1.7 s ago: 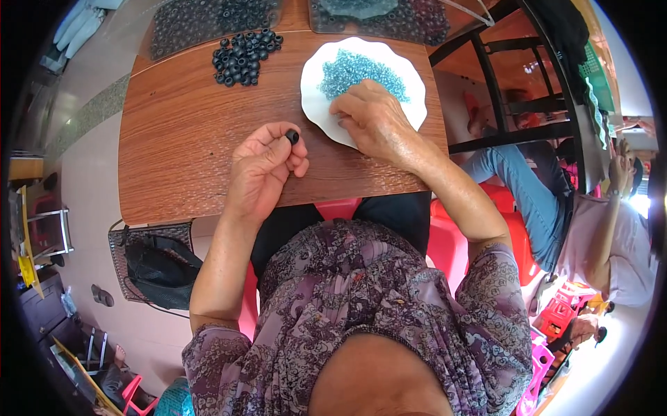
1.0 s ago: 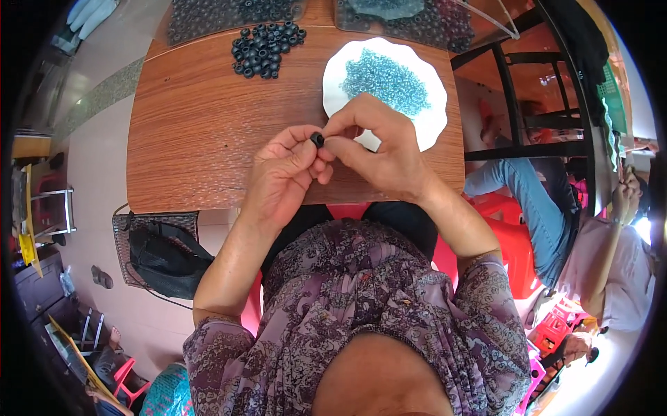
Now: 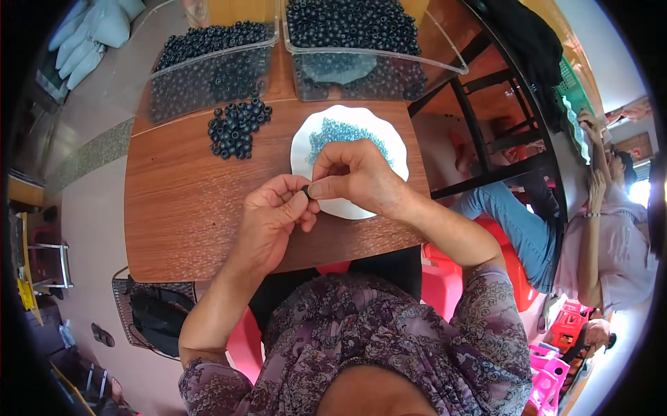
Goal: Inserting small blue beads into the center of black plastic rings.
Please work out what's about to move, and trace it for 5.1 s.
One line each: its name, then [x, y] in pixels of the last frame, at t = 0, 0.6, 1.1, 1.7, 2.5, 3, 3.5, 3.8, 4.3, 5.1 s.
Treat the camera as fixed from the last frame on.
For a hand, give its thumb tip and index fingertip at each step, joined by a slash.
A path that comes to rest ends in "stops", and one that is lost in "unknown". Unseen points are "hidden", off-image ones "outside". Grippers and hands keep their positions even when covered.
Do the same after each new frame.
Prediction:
black plastic ring: [307, 191] [285, 159] [284, 160] [278, 156] [306, 175] [315, 183] [325, 183] [323, 184] [327, 195] [323, 190]
small black plastic plug: hidden hidden hidden hidden [322, 171] [323, 185] [331, 184] [329, 184] hidden hidden
left hand: [302, 192]/[311, 185] [279, 158]/[289, 155] [275, 160]/[287, 159] [271, 156]/[280, 153] [298, 173]/[310, 170] [304, 181]/[318, 179] [318, 184]/[325, 178] [317, 185]/[326, 179] [323, 194]/[330, 187] [315, 191]/[323, 180]
right hand: [317, 189]/[320, 184] [352, 72]/[343, 77] [360, 93]/[354, 97] [357, 58]/[357, 60] [329, 181]/[328, 166] [329, 193]/[328, 179] [336, 192]/[337, 178] [335, 191]/[332, 178] [334, 197]/[321, 179] [326, 197]/[315, 183]

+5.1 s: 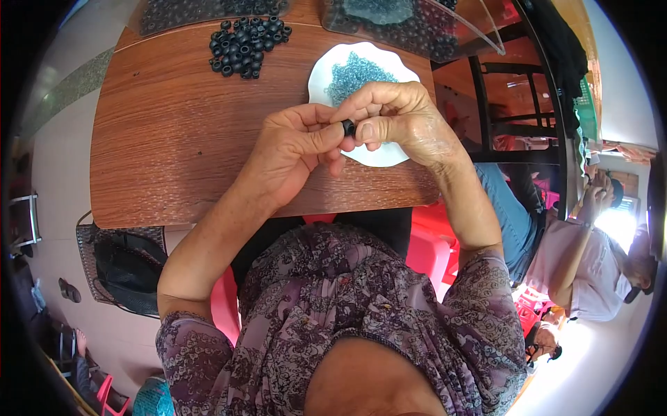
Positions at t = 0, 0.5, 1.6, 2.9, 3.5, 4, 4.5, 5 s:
black plastic ring: hidden hidden hidden hidden [299, 84] [300, 86] [313, 104] [312, 108]
right hand: [354, 135]/[340, 118] [352, 142]/[341, 129] [356, 132]/[347, 125] [348, 137]/[338, 131] [319, 92]/[313, 70] [313, 95]/[306, 75] [321, 105]/[312, 89] [376, 98]/[370, 88]

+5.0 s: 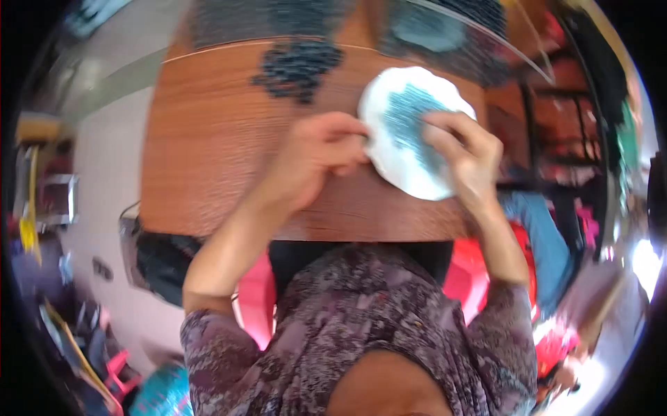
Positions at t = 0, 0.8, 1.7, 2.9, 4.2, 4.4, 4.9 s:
right hand: [434, 132]/[429, 122] [504, 20]/[499, 8] [423, 135]/[419, 127] [417, 155]/[413, 151] [501, 39]/[495, 33] outside [430, 53]/[429, 59]

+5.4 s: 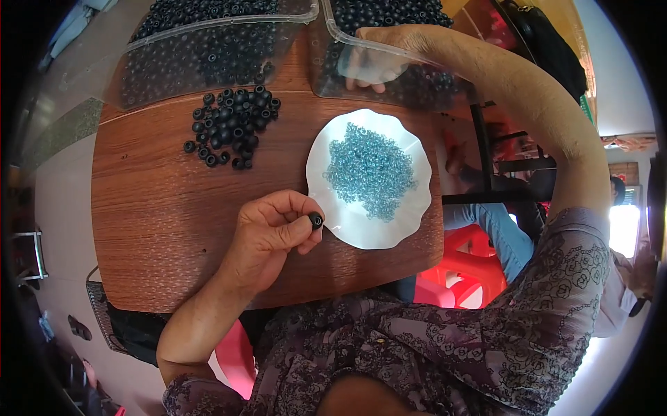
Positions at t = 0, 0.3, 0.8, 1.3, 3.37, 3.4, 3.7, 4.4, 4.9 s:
black plastic ring: [315, 219] [316, 224] [316, 227] hidden [305, 197] [305, 197] [304, 198] [306, 198] [318, 210]
small black plastic plug: hidden hidden hidden hidden [332, 193] [331, 193] [326, 200] [323, 195] [328, 213]
right hand: [364, 79]/[351, 86] [369, 80]/[348, 89] [355, 74]/[342, 87] [371, 81]/[358, 92] [340, 198]/[334, 180] [339, 197]/[332, 180] [336, 199]/[325, 181] [327, 207]/[327, 182] [332, 223]/[332, 207]

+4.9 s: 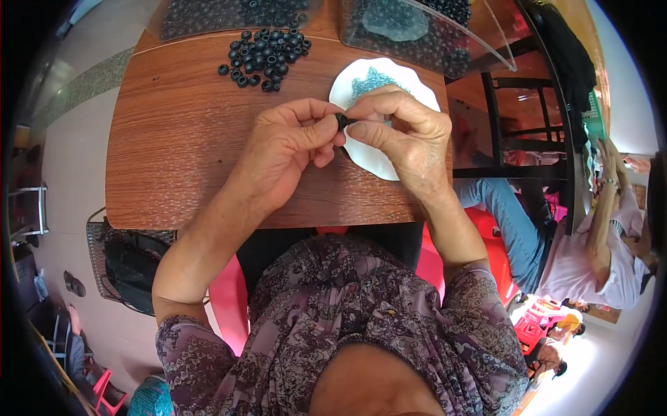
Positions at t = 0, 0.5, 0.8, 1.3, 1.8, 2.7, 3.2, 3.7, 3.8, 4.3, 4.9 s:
black plastic ring: [340, 122] [363, 127] [359, 129] [363, 140] [359, 149] [359, 150] [356, 157] [342, 40] hidden hidden hidden
black plastic ring: [223, 70] [223, 70] [223, 70] [223, 70] [223, 70] [223, 70] [223, 70] [223, 70] [223, 70] [223, 70] [234, 78]
small black plastic plug: [350, 122] [372, 128] [366, 130] hidden hidden hidden hidden hidden hidden hidden hidden
left hand: [333, 116]/[342, 113] [356, 121]/[363, 123] [353, 122]/[359, 124] [357, 137]/[363, 132] [356, 147]/[361, 140] [357, 149]/[360, 135] [354, 154]/[356, 125] [340, 37]/[336, 30] outside [219, 78]/[221, 56] [228, 75]/[236, 78]
right hand: [353, 134]/[354, 115] [378, 138]/[381, 125] [373, 139]/[371, 122] [373, 149]/[359, 124] [367, 158]/[348, 145] [365, 153]/[353, 147] [356, 170]/[349, 157] [371, 108]/[369, 67] [379, 107]/[374, 71] [387, 123]/[382, 108] [373, 137]/[366, 125]

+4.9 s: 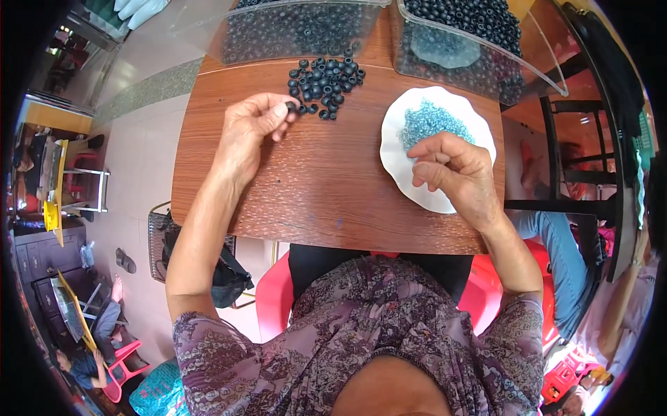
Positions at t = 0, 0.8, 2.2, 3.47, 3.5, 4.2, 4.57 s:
black plastic ring: [291, 107] [386, 152] [398, 171] [365, 156] stops
left hand: [285, 104]/[294, 105] [375, 140]/[391, 152] [391, 166]/[403, 160] [357, 153]/[368, 152] stops
right hand: [419, 169]/[412, 157] [397, 156]/[391, 139] [407, 173]/[398, 157] [440, 170]/[435, 161] [441, 170]/[436, 161] [437, 165]/[430, 156] [425, 169]/[421, 163]

